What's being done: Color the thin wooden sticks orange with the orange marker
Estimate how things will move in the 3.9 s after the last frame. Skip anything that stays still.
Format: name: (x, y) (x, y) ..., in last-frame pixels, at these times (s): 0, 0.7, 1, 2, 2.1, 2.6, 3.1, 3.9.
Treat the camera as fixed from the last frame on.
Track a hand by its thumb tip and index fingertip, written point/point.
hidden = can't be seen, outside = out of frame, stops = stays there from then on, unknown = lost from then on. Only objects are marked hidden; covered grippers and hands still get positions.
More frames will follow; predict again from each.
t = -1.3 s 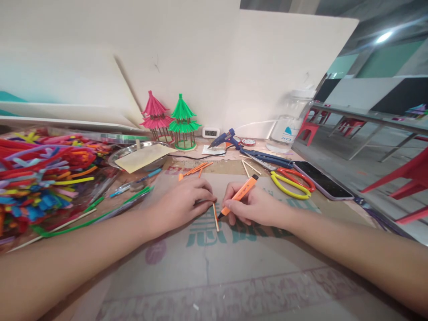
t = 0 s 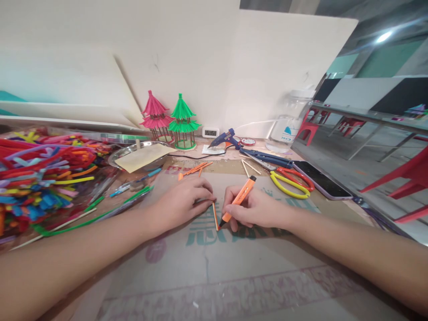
orange marker: (238, 201) (239, 201) (239, 192) (238, 195) (238, 193) (239, 192) (239, 193) (239, 201)
right hand: (221, 213)/(227, 212) (221, 212)/(228, 213) (221, 201)/(227, 203) (221, 206)/(227, 207) (221, 202)/(227, 203) (221, 199)/(227, 202) (222, 207)/(228, 206) (221, 214)/(229, 212)

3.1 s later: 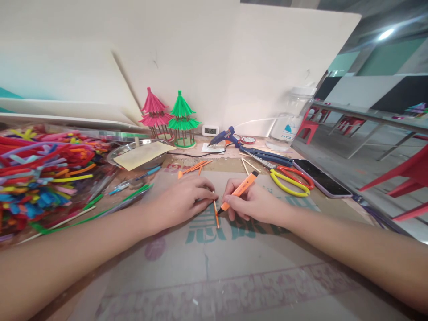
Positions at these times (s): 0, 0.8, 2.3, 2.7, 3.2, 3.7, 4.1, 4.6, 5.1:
right hand: (221, 205)/(227, 204) (220, 213)/(228, 210) (220, 210)/(227, 210) (220, 211)/(226, 211) (219, 197)/(225, 201) (220, 199)/(225, 203) (221, 190)/(224, 195) (220, 195)/(224, 199) (220, 195)/(224, 199)

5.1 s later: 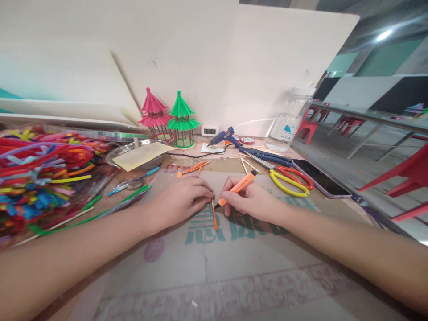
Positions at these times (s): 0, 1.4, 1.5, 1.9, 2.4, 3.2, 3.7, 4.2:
orange marker: (236, 189) (242, 178) (242, 178) (242, 178) (243, 181) (240, 179) (244, 179) (240, 180)
thin wooden stick: (215, 214) (215, 201) (215, 198) (218, 202) (219, 199) (216, 195) (213, 190) (215, 193)
left hand: (211, 199)/(216, 202) (218, 231)/(218, 230) (218, 231)/(217, 228) (220, 229)/(220, 223) (219, 227)/(222, 217) (221, 228)/(217, 212) (218, 229)/(215, 204) (220, 231)/(214, 207)
right hand: (219, 195)/(224, 200) (226, 179)/(227, 186) (226, 178)/(227, 186) (225, 180)/(226, 185) (227, 184)/(231, 188) (225, 181)/(219, 181) stops

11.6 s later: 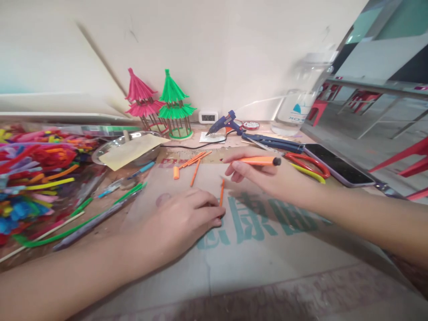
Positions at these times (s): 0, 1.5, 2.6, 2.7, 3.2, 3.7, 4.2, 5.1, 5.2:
orange marker: (254, 160) (235, 174) (242, 168) stops
right hand: (232, 162)/(225, 163) (222, 181)/(211, 177) (222, 176)/(233, 174) (222, 174)/(232, 174) (222, 170)/(233, 172) stops

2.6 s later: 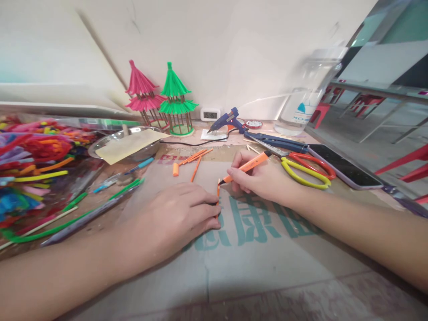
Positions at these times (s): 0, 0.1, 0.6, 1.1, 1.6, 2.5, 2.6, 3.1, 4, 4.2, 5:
right hand: (224, 174)/(236, 173) (224, 172)/(235, 173) (224, 168)/(236, 170) (226, 166)/(235, 170) (226, 165)/(236, 169) (225, 170)/(236, 173) (227, 168)/(236, 172) (225, 171)/(235, 174) (225, 166)/(235, 171) stops

